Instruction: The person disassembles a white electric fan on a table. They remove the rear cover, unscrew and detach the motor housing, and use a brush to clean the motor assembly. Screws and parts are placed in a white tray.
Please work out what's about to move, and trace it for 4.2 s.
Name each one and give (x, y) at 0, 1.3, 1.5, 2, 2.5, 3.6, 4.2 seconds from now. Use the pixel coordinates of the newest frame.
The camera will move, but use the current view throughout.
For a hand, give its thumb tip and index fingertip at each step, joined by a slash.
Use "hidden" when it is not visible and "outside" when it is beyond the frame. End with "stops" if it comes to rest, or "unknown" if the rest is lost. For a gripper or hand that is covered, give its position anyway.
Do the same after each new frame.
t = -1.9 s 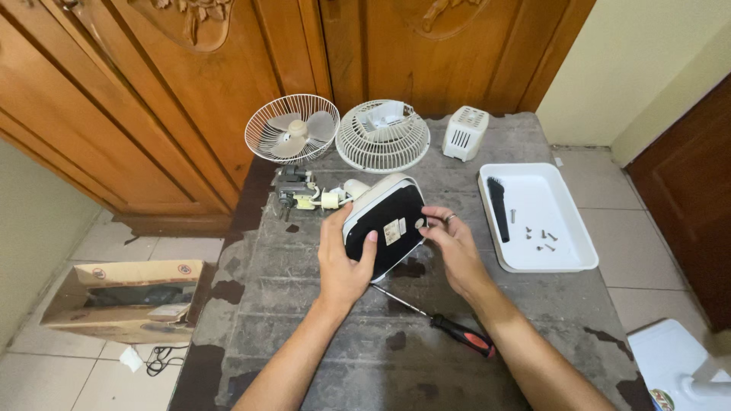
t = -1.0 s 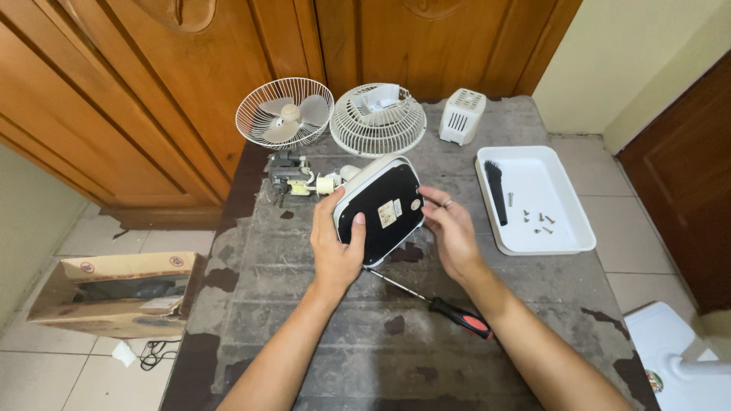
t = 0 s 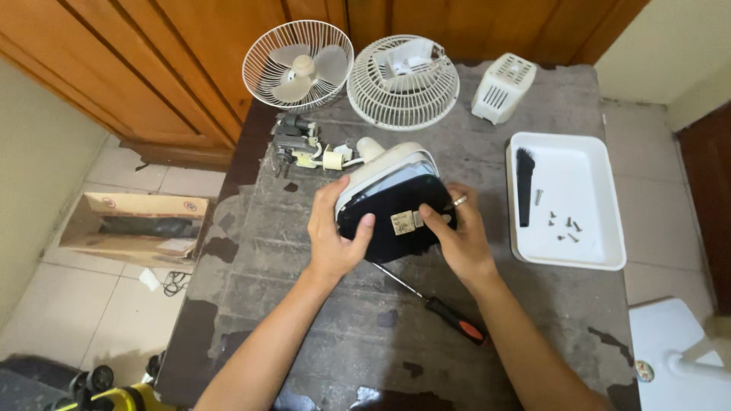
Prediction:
black base cover plate: (396, 219) (414, 59) (407, 67) (398, 78) stops
white fan base with motor: (384, 178) (390, 205) (390, 205) (390, 205) (383, 201) (389, 198) (393, 165)
black and red screwdriver: (436, 306) (436, 306) (436, 306) (436, 306) (436, 306) (444, 310) (453, 244)
left hand: (368, 214)/(343, 181) (384, 105)/(381, 73) (387, 111)/(387, 86) (340, 145)/(347, 132) (354, 215)/(347, 185) (368, 241)/(352, 208) (372, 206)/(364, 179)
right hand: (424, 209)/(431, 194) (436, 56)/(451, 43) (428, 63)/(449, 44) (449, 92)/(447, 85) (392, 222)/(401, 198) (453, 335)/(460, 318) (459, 269)/(467, 253)

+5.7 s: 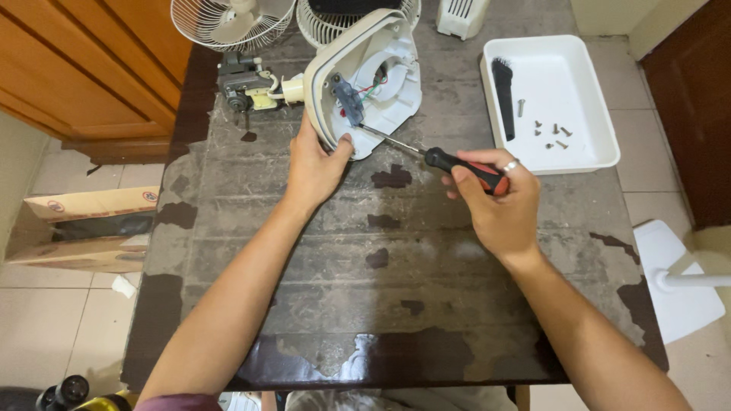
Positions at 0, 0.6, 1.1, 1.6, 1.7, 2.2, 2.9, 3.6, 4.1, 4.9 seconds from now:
right hand: (460, 167)/(459, 157) (452, 179)/(469, 160) (452, 180)/(480, 153) (455, 184)/(466, 162) (452, 187)/(466, 164) (458, 181)/(475, 157) (458, 178)/(471, 156) (451, 191)/(473, 160) (458, 185)/(476, 153) (454, 190)/(469, 163)

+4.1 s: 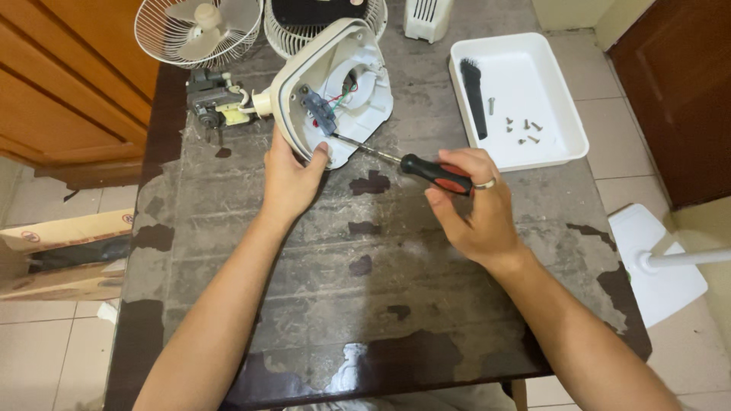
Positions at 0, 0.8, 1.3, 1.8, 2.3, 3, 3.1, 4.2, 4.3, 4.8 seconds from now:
black and red screwdriver: (408, 163) (403, 169) (406, 167) (403, 171) (405, 169) (423, 159) (426, 161) (446, 154) (444, 155) (436, 145)
small metal screw: hidden hidden hidden hidden hidden (342, 147) (341, 155) (347, 146) (340, 149) (422, 141)
left hand: (324, 145)/(301, 109) (324, 147)/(301, 109) (322, 146)/(300, 110) (323, 144)/(299, 108) (322, 145)/(299, 109) (322, 146)/(300, 110) (322, 146)/(299, 108) (352, 165)/(333, 134) (346, 159)/(340, 143) (381, 172)/(388, 152)
right hand: (431, 189)/(445, 156) (429, 193)/(440, 166) (431, 188)/(438, 163) (430, 193)/(431, 169) (435, 189)/(434, 162) (448, 173)/(459, 154) (455, 171)/(467, 150) (488, 154)/(493, 142) (486, 156)/(491, 145) (469, 156)/(486, 142)

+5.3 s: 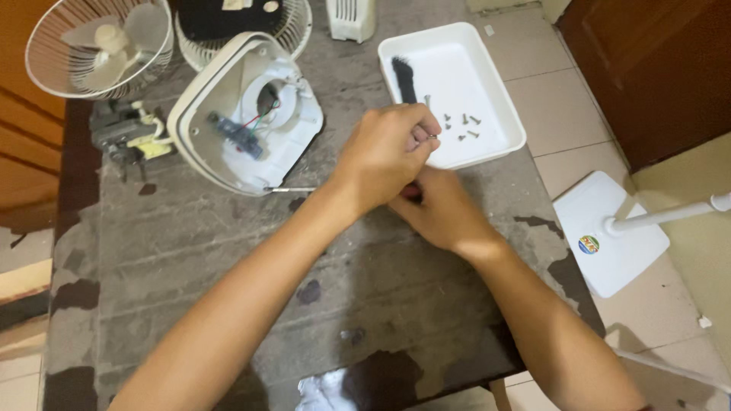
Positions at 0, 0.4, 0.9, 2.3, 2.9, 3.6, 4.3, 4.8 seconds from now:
black and red screwdriver: (308, 190) (328, 188) (382, 194) (287, 167) (284, 163) (278, 162) (252, 147) (249, 149)
small metal screw: (435, 136) (446, 141) (460, 147) hidden hidden hidden hidden hidden
left hand: (433, 144)/(432, 136) (461, 145)/(456, 142) (412, 127)/(419, 122) (206, 129)/(184, 109) (206, 128)/(189, 114) (206, 127)/(187, 112) (207, 125)/(188, 115) (207, 126)/(191, 118)
right hand: (388, 198)/(394, 186) (388, 216)/(391, 189) (386, 207)/(389, 181) (306, 173)/(302, 156) (304, 172)/(298, 157) (292, 167)/(284, 163) (271, 140)/(277, 136) (257, 163)/(260, 123)

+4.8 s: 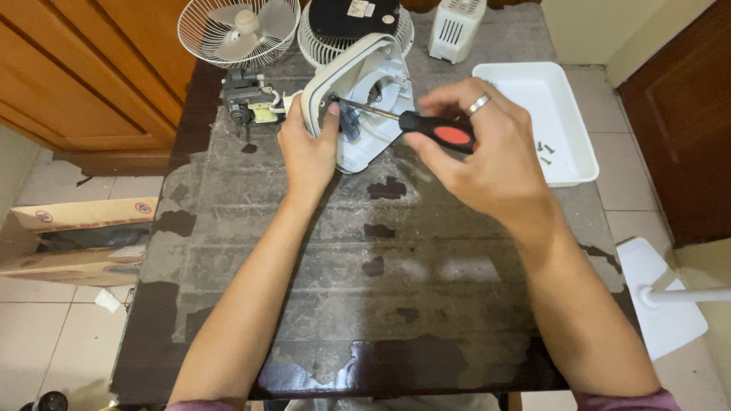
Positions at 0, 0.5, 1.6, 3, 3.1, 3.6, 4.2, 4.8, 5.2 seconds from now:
black and red screwdriver: (409, 121) (401, 109) (390, 119) (397, 116) stops
right hand: (409, 134)/(428, 102) (417, 125)/(435, 102) (406, 143)/(410, 108) (412, 137)/(425, 99) (403, 145)/(412, 107) (408, 143)/(419, 109) (409, 133)/(431, 93) (418, 132)/(432, 101) (414, 140)/(434, 90)

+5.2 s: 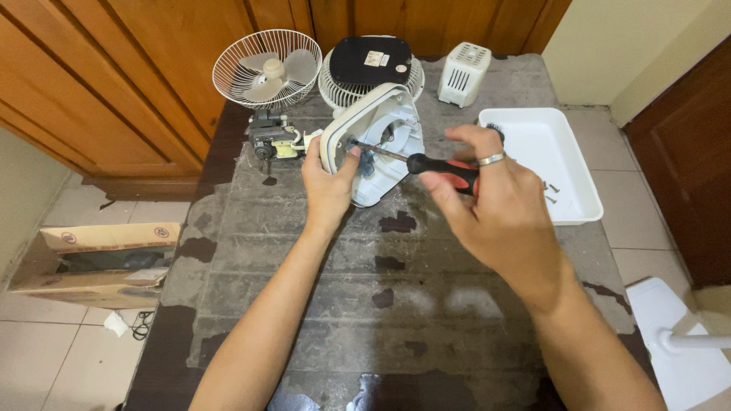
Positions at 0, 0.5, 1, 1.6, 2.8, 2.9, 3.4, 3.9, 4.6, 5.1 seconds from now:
black and red screwdriver: (416, 163) (425, 160) (434, 176) (434, 185) (435, 182) (435, 182) (436, 182) (432, 182) (450, 179) (375, 142)
right hand: (432, 183)/(450, 139) (442, 175)/(450, 151) (458, 202)/(454, 173) (446, 208)/(443, 176) (435, 193)/(445, 170) (435, 189)/(440, 176) (434, 192)/(439, 172) (430, 195)/(432, 171) (437, 189)/(448, 169) (356, 144)/(363, 133)

